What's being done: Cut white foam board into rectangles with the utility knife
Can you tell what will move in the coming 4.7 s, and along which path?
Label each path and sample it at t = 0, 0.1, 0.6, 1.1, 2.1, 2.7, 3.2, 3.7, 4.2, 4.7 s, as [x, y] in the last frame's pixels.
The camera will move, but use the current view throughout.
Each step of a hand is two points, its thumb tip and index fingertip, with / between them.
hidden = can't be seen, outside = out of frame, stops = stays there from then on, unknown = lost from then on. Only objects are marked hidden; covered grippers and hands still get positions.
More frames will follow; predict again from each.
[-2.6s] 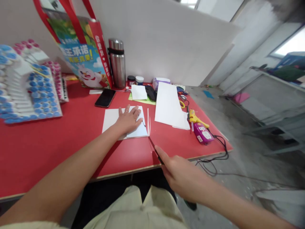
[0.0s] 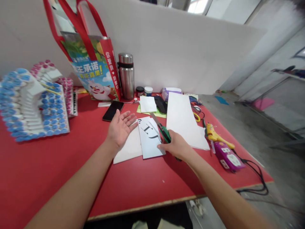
green and black utility knife: [166, 135] [169, 136] [158, 126] [169, 129] [164, 133] [163, 134] [160, 138] stops
small foam board rectangle with black print on one side: [151, 137] [152, 138] [140, 129] [139, 136] [142, 133] [144, 135] stops
left hand: [117, 109]/[132, 111] [118, 109]/[133, 112] [119, 108]/[131, 110] [134, 125]/[128, 113] [147, 143]/[142, 133] [131, 118]/[129, 110] [147, 151]/[143, 125] [153, 151]/[144, 126] [155, 156]/[144, 128] unknown
right hand: [159, 145]/[165, 140] [160, 144]/[167, 139] [150, 136]/[158, 131] [162, 136]/[167, 133] [159, 147]/[158, 136] [158, 147]/[158, 137] [158, 153]/[160, 143] [157, 152]/[160, 143] [157, 151]/[160, 142] [160, 150]/[158, 142]

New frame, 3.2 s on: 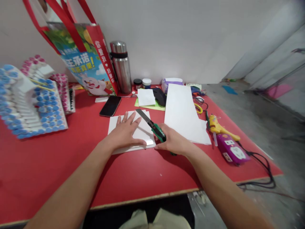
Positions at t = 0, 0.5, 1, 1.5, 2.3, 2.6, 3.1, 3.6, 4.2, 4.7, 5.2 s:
green and black utility knife: [157, 131] [158, 131] [158, 131] [159, 131] [159, 131] [159, 132] [158, 132] [159, 132] [166, 121] [162, 123] [154, 128]
left hand: [145, 145]/[141, 118] [150, 145]/[141, 119] [153, 150]/[142, 121] unknown
right hand: [155, 147]/[158, 137] [155, 145]/[158, 136] [154, 145]/[157, 136] [158, 144]/[156, 135] [157, 145]/[156, 135] [156, 145]/[156, 136] [157, 146]/[156, 136] [156, 145]/[156, 135] [156, 129]/[160, 125] [154, 131]/[157, 128] [149, 138]/[150, 132]

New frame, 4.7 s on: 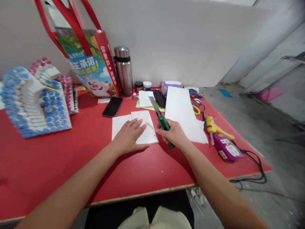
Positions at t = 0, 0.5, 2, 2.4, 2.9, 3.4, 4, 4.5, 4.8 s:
green and black utility knife: [163, 123] [155, 127] [158, 127] [157, 127] [163, 125] [167, 124] [161, 125] stops
left hand: [148, 145]/[146, 125] [140, 153]/[144, 125] [146, 145]/[143, 125] [143, 133]/[145, 127] [147, 124]/[146, 120] [148, 124]/[147, 114] stops
right hand: [155, 130]/[158, 128] [151, 137]/[152, 132] [152, 136]/[156, 132] [152, 137]/[156, 131] [155, 129]/[160, 127] [164, 123]/[163, 122] [156, 124]/[152, 113] [153, 121]/[148, 115] unknown

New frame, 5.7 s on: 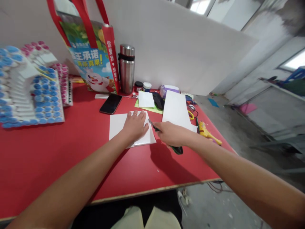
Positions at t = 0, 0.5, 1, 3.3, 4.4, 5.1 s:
green and black utility knife: [164, 135] [171, 150] [178, 168] hidden [176, 118] [165, 114]
small foam board rectangle with black print on one side: [142, 128] [142, 128] [142, 128] [142, 128] [146, 139] [141, 107]
larger white foam board sheet: [130, 130] [130, 130] [130, 130] [130, 130] [135, 133] [129, 108]
left hand: [148, 123]/[147, 113] [148, 123]/[147, 113] [147, 123]/[146, 113] [138, 111]/[137, 106] [136, 112]/[134, 111] [116, 100]/[112, 97]
right hand: [160, 135]/[155, 133] [166, 148]/[158, 145] [172, 164]/[160, 146] unknown

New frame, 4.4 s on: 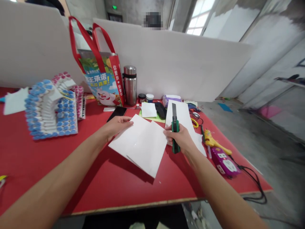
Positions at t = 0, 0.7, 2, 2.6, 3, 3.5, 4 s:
green and black utility knife: [175, 128] [165, 124] [182, 125] [178, 125] [176, 126] [183, 128] [183, 128]
small foam board rectangle with black print on one side: [148, 149] [143, 118] [176, 101] [165, 105] [160, 108] [179, 100] [180, 101]
larger white foam board sheet: [137, 142] [132, 118] [146, 114] [152, 117] [150, 122] [149, 122] [148, 123]
left hand: [136, 123]/[136, 122] [119, 114]/[116, 111] [141, 129]/[140, 121] [140, 127]/[147, 124] [138, 124]/[142, 125] [139, 126]/[138, 123] [137, 128]/[140, 124]
right hand: [163, 132]/[170, 129] [154, 126]/[162, 127] [178, 119]/[182, 119] [172, 120]/[175, 121] [171, 122]/[173, 123] [181, 118]/[185, 120] [181, 117]/[185, 121]

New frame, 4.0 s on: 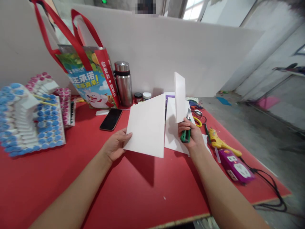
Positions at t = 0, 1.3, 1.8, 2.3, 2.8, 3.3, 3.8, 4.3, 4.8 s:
green and black utility knife: [186, 129] [183, 128] [175, 128] [157, 135] [153, 138] [164, 133] [164, 133] [175, 129] [161, 144]
small foam board rectangle with black print on one side: [180, 98] [162, 107] [154, 108] [131, 127] [129, 129] [123, 127] [132, 127] [144, 127] [136, 149]
larger white foam board sheet: [146, 127] [142, 139] [137, 126] [138, 123] [139, 124] [130, 119] [138, 117] [146, 118] [139, 142]
left hand: [134, 134]/[137, 128] [132, 129]/[137, 129] [118, 119]/[132, 119] [113, 119]/[132, 117] [118, 119]/[132, 118] [105, 120]/[120, 117] [118, 120]/[123, 117] [125, 123]/[126, 120] [119, 143]/[118, 141]
right hand: [183, 117]/[188, 121] [176, 121]/[181, 123] [167, 122]/[171, 124] [147, 136]/[149, 129] [143, 140]/[146, 135] [150, 133]/[159, 137] [150, 133]/[155, 136] [163, 127]/[167, 121] [155, 151]/[155, 146]

